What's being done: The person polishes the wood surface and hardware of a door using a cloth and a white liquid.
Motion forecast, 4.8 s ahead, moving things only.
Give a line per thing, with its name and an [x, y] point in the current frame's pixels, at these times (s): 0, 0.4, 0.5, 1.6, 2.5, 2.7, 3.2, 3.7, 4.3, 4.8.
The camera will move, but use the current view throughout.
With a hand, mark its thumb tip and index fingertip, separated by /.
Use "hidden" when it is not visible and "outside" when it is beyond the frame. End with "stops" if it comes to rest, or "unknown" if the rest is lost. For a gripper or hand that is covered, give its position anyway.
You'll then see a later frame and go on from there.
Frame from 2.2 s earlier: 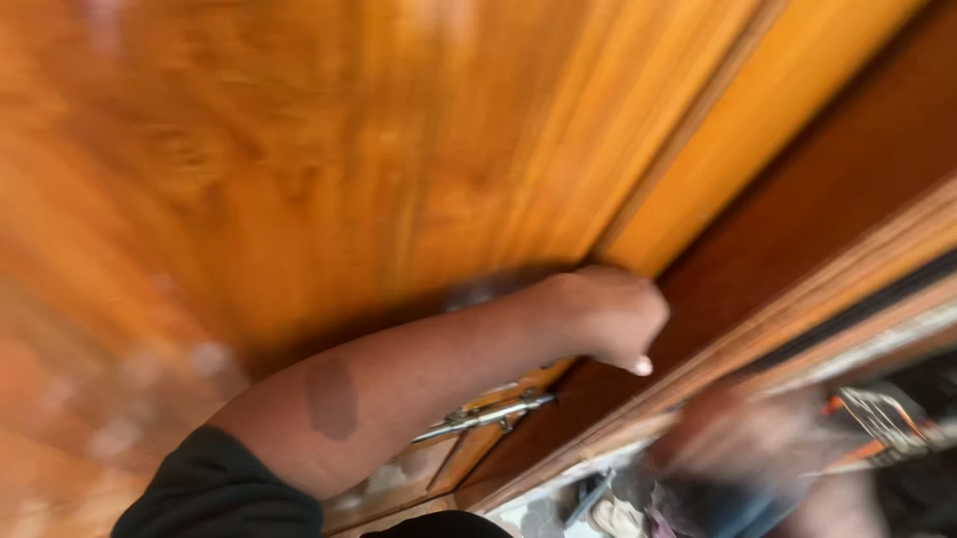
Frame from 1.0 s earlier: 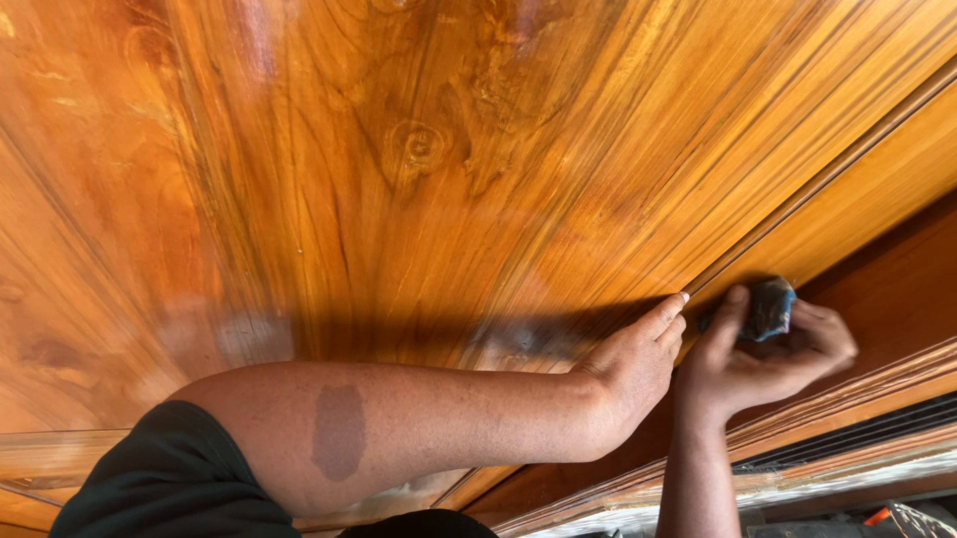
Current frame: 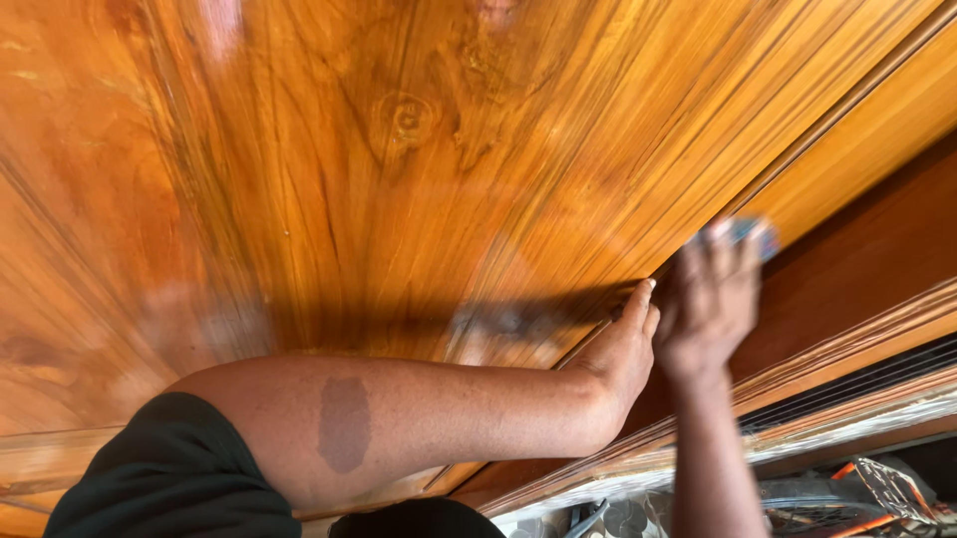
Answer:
small blue polishing cloth: [740, 239] [920, 99] [876, 133] [789, 237] hidden hidden hidden hidden hidden hidden
left hand: [563, 398]/[619, 343] [562, 416]/[618, 351] [568, 423]/[624, 360] [616, 435]/[629, 383] [557, 379]/[619, 349] [533, 403]/[596, 354] [559, 377]/[618, 348] [543, 388]/[597, 354] [569, 389]/[595, 340] [546, 408]/[548, 366]
right hand: [689, 265]/[689, 227] [798, 151]/[828, 101] [765, 184]/[790, 145] [698, 270]/[731, 242] [595, 338]/[601, 311] [563, 372]/[565, 346] [559, 376]/[560, 350] [559, 363]/[558, 338] [559, 393]/[559, 369] [545, 474]/[537, 437]

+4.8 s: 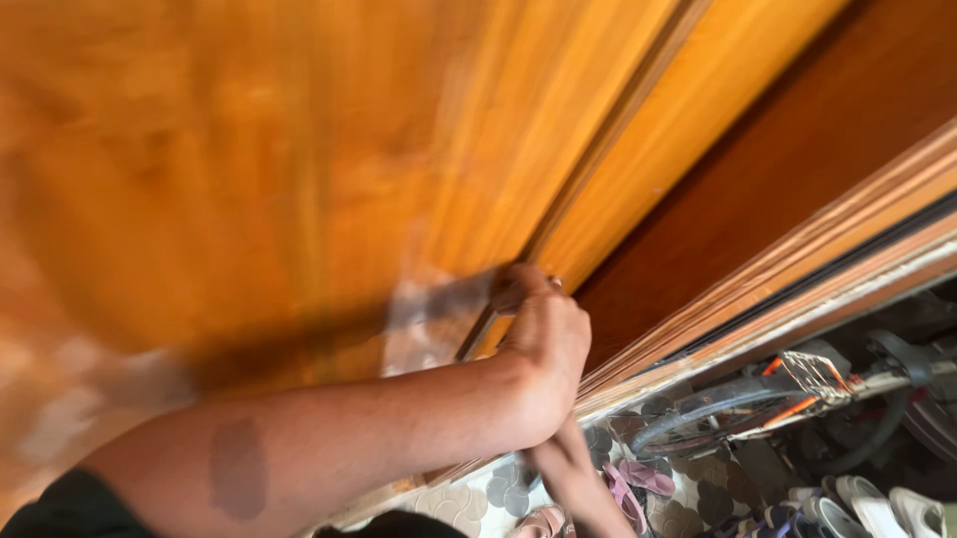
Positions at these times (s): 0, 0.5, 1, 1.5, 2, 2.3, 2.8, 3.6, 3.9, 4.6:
small blue polishing cloth: hidden hidden outside [718, 511] [638, 468] [645, 447] [668, 374] [688, 206] [697, 136] [645, 134]
dark navy fabric strip: hidden hidden [670, 473] [684, 449] [634, 411] [619, 408] [667, 426] stops
left hand: [523, 373]/[521, 330] [608, 452]/[594, 407] [609, 453]/[616, 390] [602, 450]/[615, 391] [574, 438]/[595, 385] [570, 438]/[589, 387] [525, 398]/[542, 351] [543, 418]/[539, 346] [541, 429]/[534, 342] [537, 428]/[527, 332]
right hand: [526, 431]/[514, 395] [628, 495]/[618, 483] [738, 501]/[729, 499] [732, 471]/[717, 467] [654, 430]/[646, 437] [615, 429]/[611, 437] [696, 404]/[700, 398] unknown

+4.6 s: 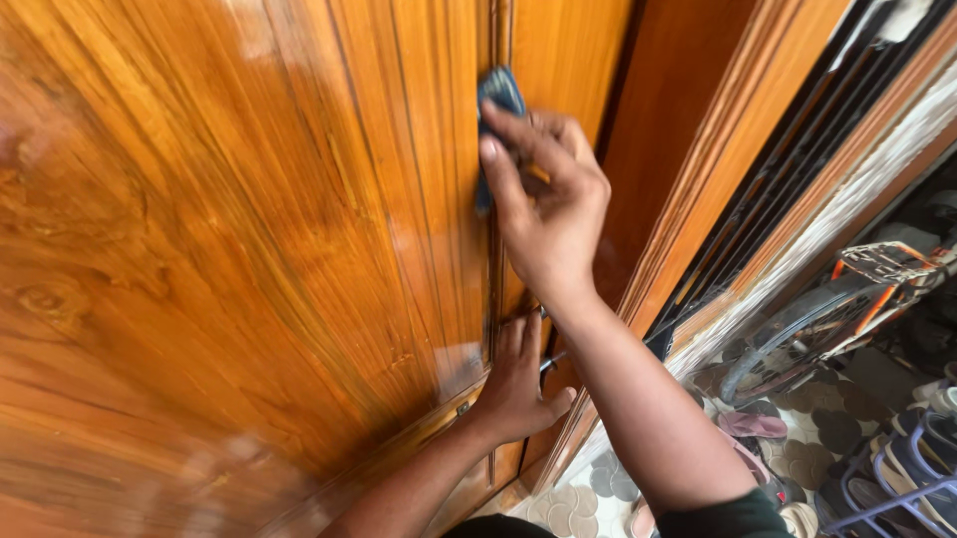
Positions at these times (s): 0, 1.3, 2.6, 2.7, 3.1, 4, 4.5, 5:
small blue polishing cloth: [499, 112] outside [577, 284] [578, 291] [551, 355] [531, 382] [532, 377] [562, 352]
left hand: [570, 395]/[533, 313] [535, 347]/[511, 270] [540, 382]/[538, 287] [542, 381]/[539, 287] [533, 387]/[550, 312] [526, 377]/[555, 320] [530, 379]/[557, 323] [532, 383]/[555, 327]
right hand: [487, 152]/[494, 115] outside [583, 318]/[577, 297] [581, 326]/[577, 299] [548, 360]/[554, 354] [514, 423]/[509, 406] [523, 405]/[535, 373] [549, 389]/[567, 350]

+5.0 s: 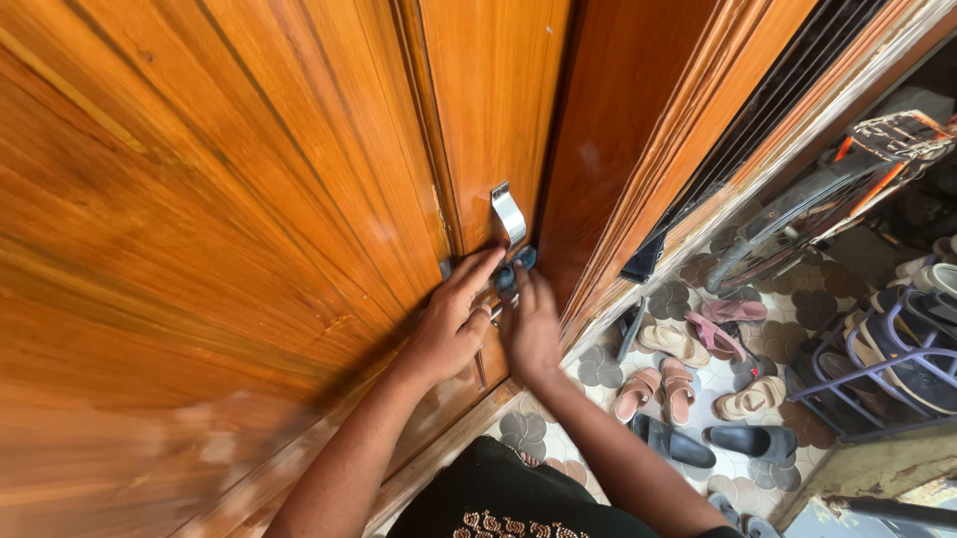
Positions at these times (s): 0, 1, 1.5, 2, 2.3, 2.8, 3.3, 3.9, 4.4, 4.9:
small blue polishing cloth: [516, 267] [515, 278] [513, 274] [516, 268] [517, 261] [517, 248] [516, 269] [514, 279] [522, 250] [505, 252]
left hand: [481, 307]/[502, 245] [480, 311]/[507, 242] [476, 312]/[504, 239] [476, 319]/[502, 245] [475, 321]/[503, 245] [473, 317]/[497, 243] [474, 321]/[498, 247] [474, 322]/[495, 245] [483, 315]/[504, 238] [467, 352]/[470, 294]
right hand: [505, 307]/[522, 266] [499, 300]/[499, 280] [502, 299]/[515, 263] [491, 309]/[524, 254] [500, 316]/[530, 250] [498, 315]/[525, 248] [485, 324]/[519, 263] [482, 321]/[522, 279] [495, 301]/[522, 251] [487, 277]/[498, 269]

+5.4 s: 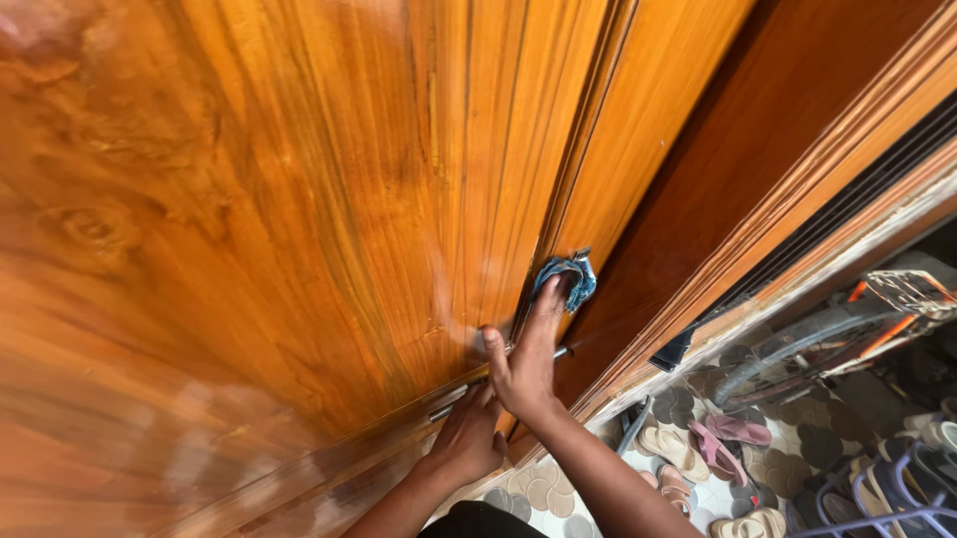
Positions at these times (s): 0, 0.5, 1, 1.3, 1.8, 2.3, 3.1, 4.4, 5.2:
small blue polishing cloth: [567, 279] [556, 306] [574, 282] [561, 331] [563, 313] [576, 339] [532, 375] [536, 375] [464, 400]
metal sliding door bolt with hasp: [478, 393] [478, 393] [478, 393] [478, 393] [478, 393] [478, 393] [478, 393] [533, 376] [520, 374]
left hand: [499, 441]/[503, 387] [483, 437]/[505, 373] [506, 430]/[521, 367] [523, 418]/[534, 378] [534, 443]/[543, 408] [498, 455]/[501, 415] [489, 472]/[476, 415] [465, 411]/[469, 415] [437, 412]/[452, 417]
right hand: [493, 329]/[557, 285] [504, 357]/[551, 310] [558, 312]/[568, 286] [558, 358]/[544, 336] [559, 325]/[549, 317] [579, 361]/[565, 349] [535, 377]/[533, 373] [552, 399]/[530, 388] [477, 426]/[455, 420]

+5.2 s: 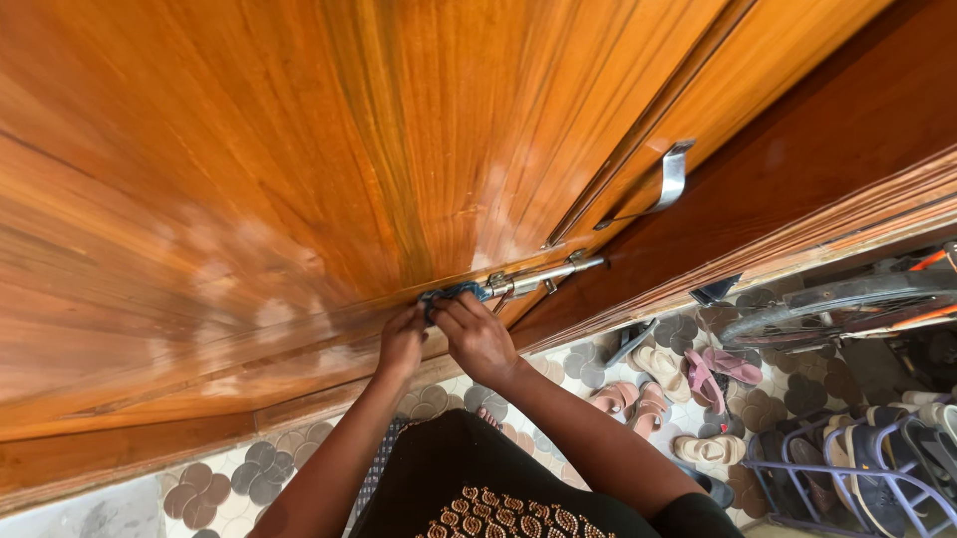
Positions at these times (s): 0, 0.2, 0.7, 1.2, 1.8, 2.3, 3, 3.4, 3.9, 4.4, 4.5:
small blue polishing cloth: [453, 297] [478, 287] [597, 266] [562, 290] [538, 299] [541, 360] [569, 266] [561, 267] [552, 266] [559, 260] [563, 254]
left hand: [422, 304]/[437, 312] [425, 308]/[437, 306] [472, 301]/[471, 303] [467, 301]/[465, 304] [465, 305]/[464, 310] [459, 293]/[463, 323] [477, 303]/[464, 304] [476, 303]/[461, 312] stops
right hand: [462, 325]/[440, 315] [498, 314]/[473, 304] [600, 292]/[602, 268] [560, 302]/[564, 290] [529, 312]/[534, 296] [535, 354]/[547, 342] [561, 272]/[570, 263] [564, 281]/[561, 272] [557, 281]/[548, 274] [563, 274]/[553, 269] [565, 275]/[554, 268]

